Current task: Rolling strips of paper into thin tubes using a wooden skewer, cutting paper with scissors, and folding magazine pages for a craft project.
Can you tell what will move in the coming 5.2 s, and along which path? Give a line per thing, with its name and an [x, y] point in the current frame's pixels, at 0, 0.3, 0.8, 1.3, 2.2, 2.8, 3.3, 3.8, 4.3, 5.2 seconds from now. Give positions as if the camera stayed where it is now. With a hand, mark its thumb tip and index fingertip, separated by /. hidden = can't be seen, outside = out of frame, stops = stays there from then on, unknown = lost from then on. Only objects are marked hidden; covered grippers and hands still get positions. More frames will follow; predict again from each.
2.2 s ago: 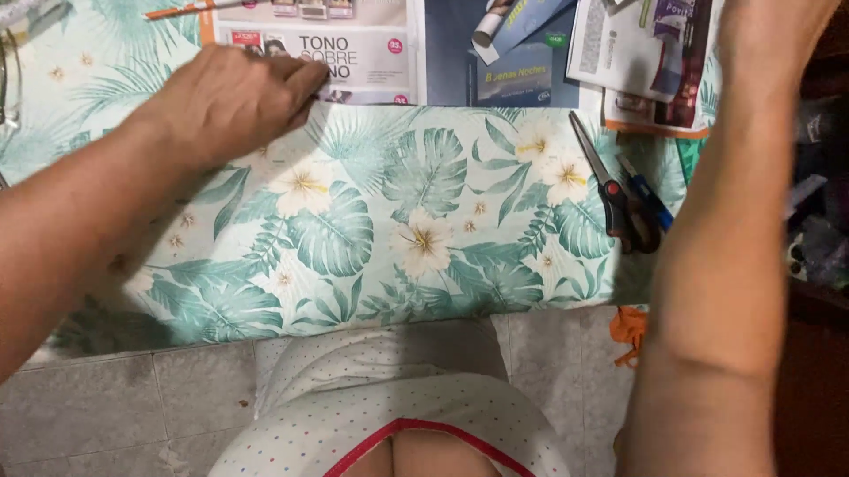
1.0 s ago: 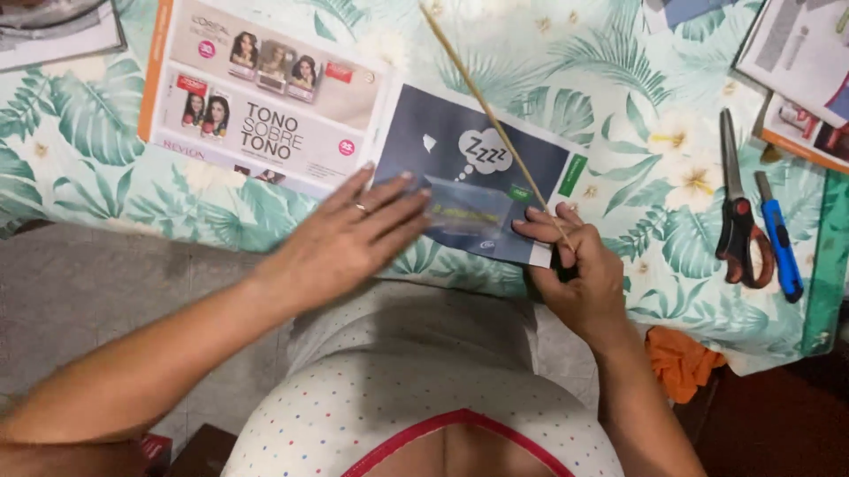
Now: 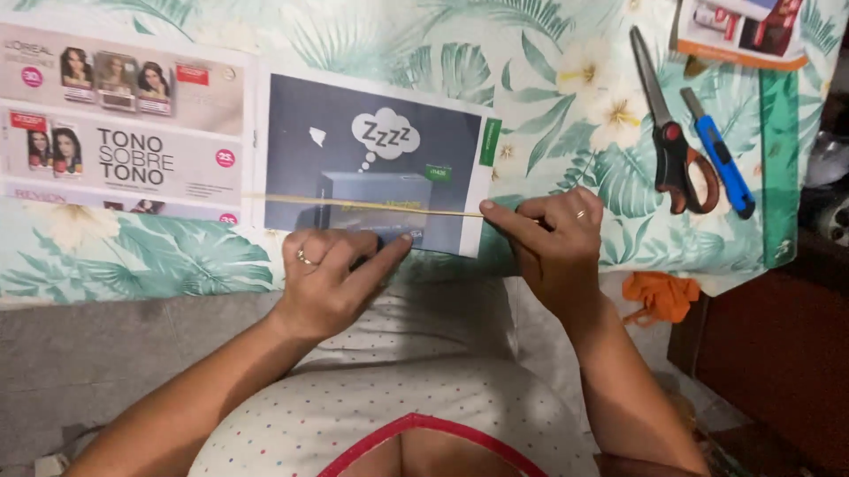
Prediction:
magazine page strip: [259, 146] [243, 129] [251, 133] [261, 118] [269, 121] [262, 124] [261, 128] [261, 123] [264, 122] [270, 132]
wooden skewer: [365, 205] [414, 214] [410, 216] [399, 213] [430, 206] [416, 211] [410, 212] [409, 210] [408, 209] [411, 219]
left hand: [393, 256]/[406, 247] [392, 228]/[400, 224] [371, 232]/[388, 220] [388, 210]/[394, 207] [404, 221]/[413, 215] [396, 219]/[402, 213] [398, 217]/[398, 210] [400, 215]/[397, 209] [386, 216]/[396, 208] [390, 221]/[396, 221]
right hand: [509, 213]/[480, 208] [492, 216]/[469, 204] [475, 219]/[473, 210] [470, 208]/[483, 210] [462, 220]/[465, 211] [442, 220]/[434, 203] [421, 207]/[429, 206] [416, 206]/[425, 205] [416, 206]/[431, 209] [486, 221]/[489, 214]

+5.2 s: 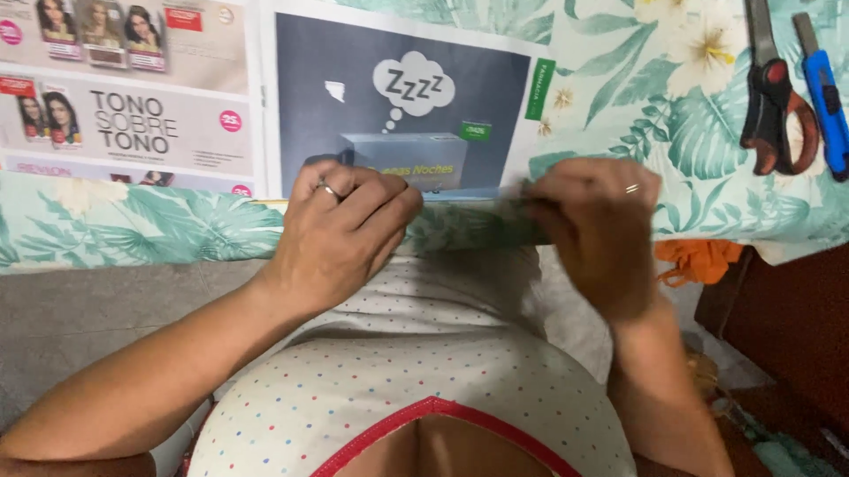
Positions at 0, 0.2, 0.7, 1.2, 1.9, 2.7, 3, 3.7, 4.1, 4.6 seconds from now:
wooden skewer: [435, 199] [453, 197] [476, 198] [476, 217] [480, 184] [480, 189] [483, 190] [483, 186] [480, 183] [476, 187]
left hand: [411, 205]/[417, 203] [408, 204]/[430, 201] [408, 214]/[422, 200] [422, 218]/[432, 215] [427, 187]/[427, 187] [460, 196]/[452, 195] [452, 185]/[463, 188] [439, 191]/[467, 190] [455, 190]/[465, 182] [447, 176]/[466, 179]
right hand: [521, 200]/[524, 190] [563, 192]/[555, 192] [602, 191]/[581, 189] [542, 211]/[550, 215] [504, 212]/[504, 192] [510, 176]/[514, 180] [508, 178]/[514, 181] [497, 173]/[509, 181] [498, 169]/[513, 179] [505, 173]/[487, 182]

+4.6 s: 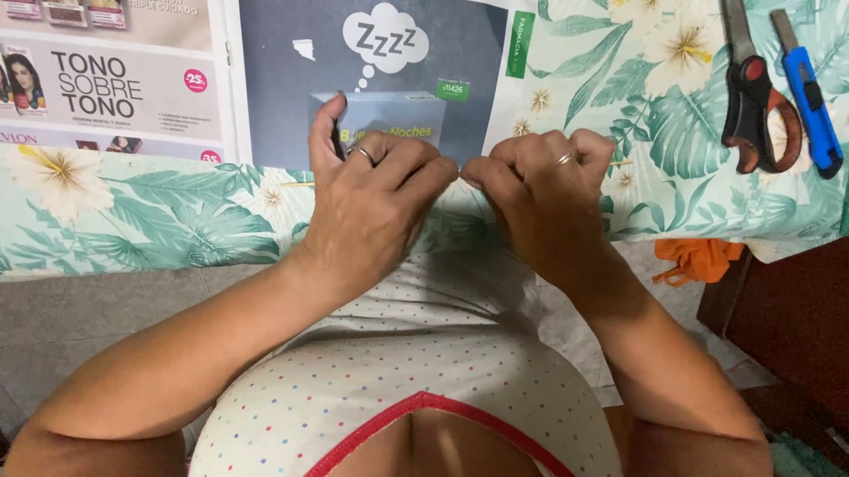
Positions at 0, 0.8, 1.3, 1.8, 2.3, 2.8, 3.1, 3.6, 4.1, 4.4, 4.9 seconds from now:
magazine page strip: [236, 80] [237, 79] [238, 73] [234, 77] [234, 73] [233, 73] [232, 72] [219, 58] stops
wooden skewer: [460, 174] [461, 173] [464, 165] [507, 156] [504, 151] [503, 146] [500, 133] [472, 131] [474, 131] [485, 122] [498, 111]
left hand: [430, 162]/[449, 165] [437, 175]/[433, 171] [424, 178]/[448, 155] [402, 184]/[399, 124] [375, 175]/[375, 168] [373, 169]/[374, 163] [367, 168]/[373, 139] [279, 181]/[250, 128] [267, 161]/[257, 154] [262, 160]/[259, 152] [259, 153]/[259, 145]
right hand: [490, 160]/[471, 169] [470, 163]/[493, 164] [491, 163]/[492, 160] [431, 213]/[450, 157] [428, 212]/[439, 156] [430, 190]/[432, 157] [409, 192]/[424, 135] [410, 178]/[401, 143] [394, 187]/[402, 139] [397, 179]/[382, 142] [384, 177]/[377, 129]

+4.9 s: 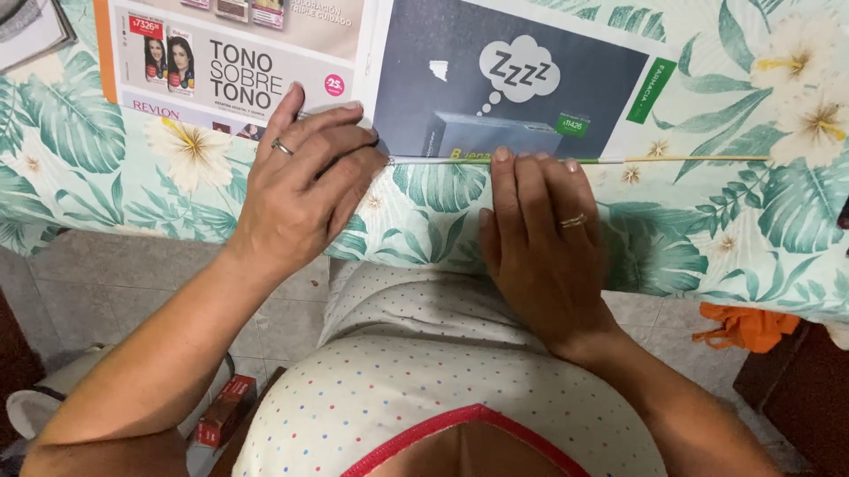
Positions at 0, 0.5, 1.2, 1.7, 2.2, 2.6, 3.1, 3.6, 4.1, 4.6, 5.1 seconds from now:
magazine page strip: [371, 69] [372, 67] [374, 68] [373, 65] [372, 63] [372, 63] [370, 60] [372, 57] [370, 43] [364, 34] [371, 35]
wooden skewer: [630, 159] [635, 149] [643, 134] [659, 118] [663, 112] [665, 101] [677, 84] [690, 63] [706, 41] [710, 38] [726, 36]
left hand: [381, 161]/[384, 154] [376, 151]/[372, 144] [367, 147]/[361, 136] [342, 139]/[340, 130] [327, 135]/[346, 131] [322, 130]/[320, 122] [314, 126]/[319, 114] [310, 124]/[315, 102] [314, 111]/[315, 86] [421, 138]/[413, 86] [384, 132]/[415, 76]
right hand: [493, 202]/[496, 156] [491, 196]/[491, 153] [483, 189]/[485, 140] [476, 180]/[483, 126] [487, 179]/[476, 131] [491, 163]/[479, 114] [485, 169]/[462, 109] [457, 159]/[457, 94] [463, 104]/[455, 72] [479, 108]/[465, 66] [498, 95]/[480, 68]

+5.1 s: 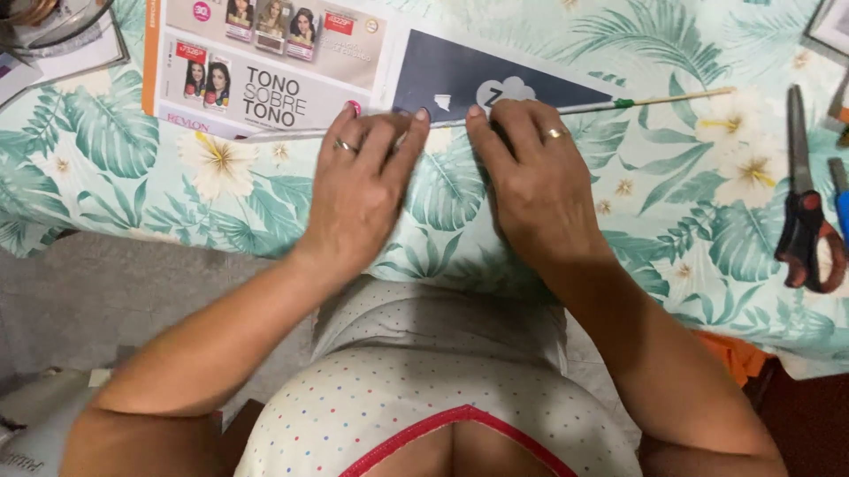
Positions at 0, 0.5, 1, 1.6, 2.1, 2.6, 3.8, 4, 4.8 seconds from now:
magazine page strip: [387, 77] [354, 46] [323, 57] [387, 40] [390, 43] [407, 39] [398, 36] [398, 42] [398, 33]
wooden skewer: [663, 98] [659, 150] [574, 275] [562, 240] [545, 257] [531, 271] [542, 264] [546, 263] [538, 241]
left hand: [389, 157]/[421, 112] [398, 100]/[385, 85] [395, 119]/[386, 118] [384, 94]/[368, 102] [389, 101]/[369, 91] [396, 103]/[384, 87] [391, 98]/[381, 86] [388, 94]/[375, 81] [391, 91]/[370, 84]
right hand: [489, 131]/[476, 109] [483, 119]/[471, 105] [427, 170]/[419, 156] [565, 242]/[573, 236] [555, 260]/[547, 260] [533, 277]/[529, 260] [555, 267]/[547, 263] [552, 270]/[550, 258] [550, 248]/[554, 250]

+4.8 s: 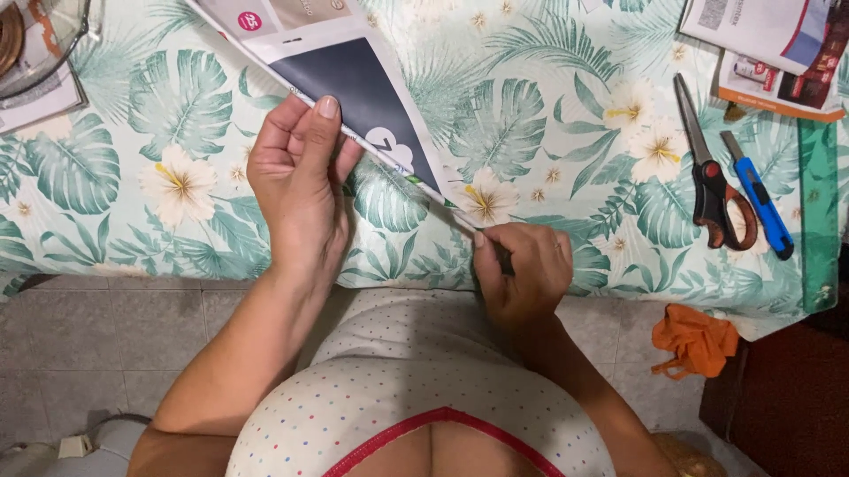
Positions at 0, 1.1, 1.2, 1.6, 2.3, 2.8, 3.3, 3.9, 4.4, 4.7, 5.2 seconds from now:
magazine page strip: [325, 60] [359, 53] [359, 51] [372, 57] [368, 56] [377, 66] [385, 70] [401, 93] [360, 72] [365, 70] [367, 77]
wooden skewer: [475, 228] hidden hidden hidden hidden hidden hidden [479, 263] [504, 262] [512, 256] [501, 234]
left hand: [325, 108]/[308, 105] [333, 119]/[336, 100] [332, 120]/[336, 100] [338, 121]/[342, 102] [345, 115]/[329, 99] [353, 122]/[350, 104] [371, 131]/[363, 116] [367, 120]/[375, 113] [332, 104]/[333, 103] [330, 102]/[335, 104] [339, 125]/[344, 110]
right hand: [486, 232]/[489, 234] [492, 249]/[485, 262] [494, 246]/[488, 259] [490, 254]/[480, 259] [480, 263]/[471, 263] [485, 256]/[471, 274] [466, 271]/[477, 245] [492, 261]/[479, 280] [518, 267]/[506, 261] [520, 261]/[512, 255] [503, 241]/[501, 235]

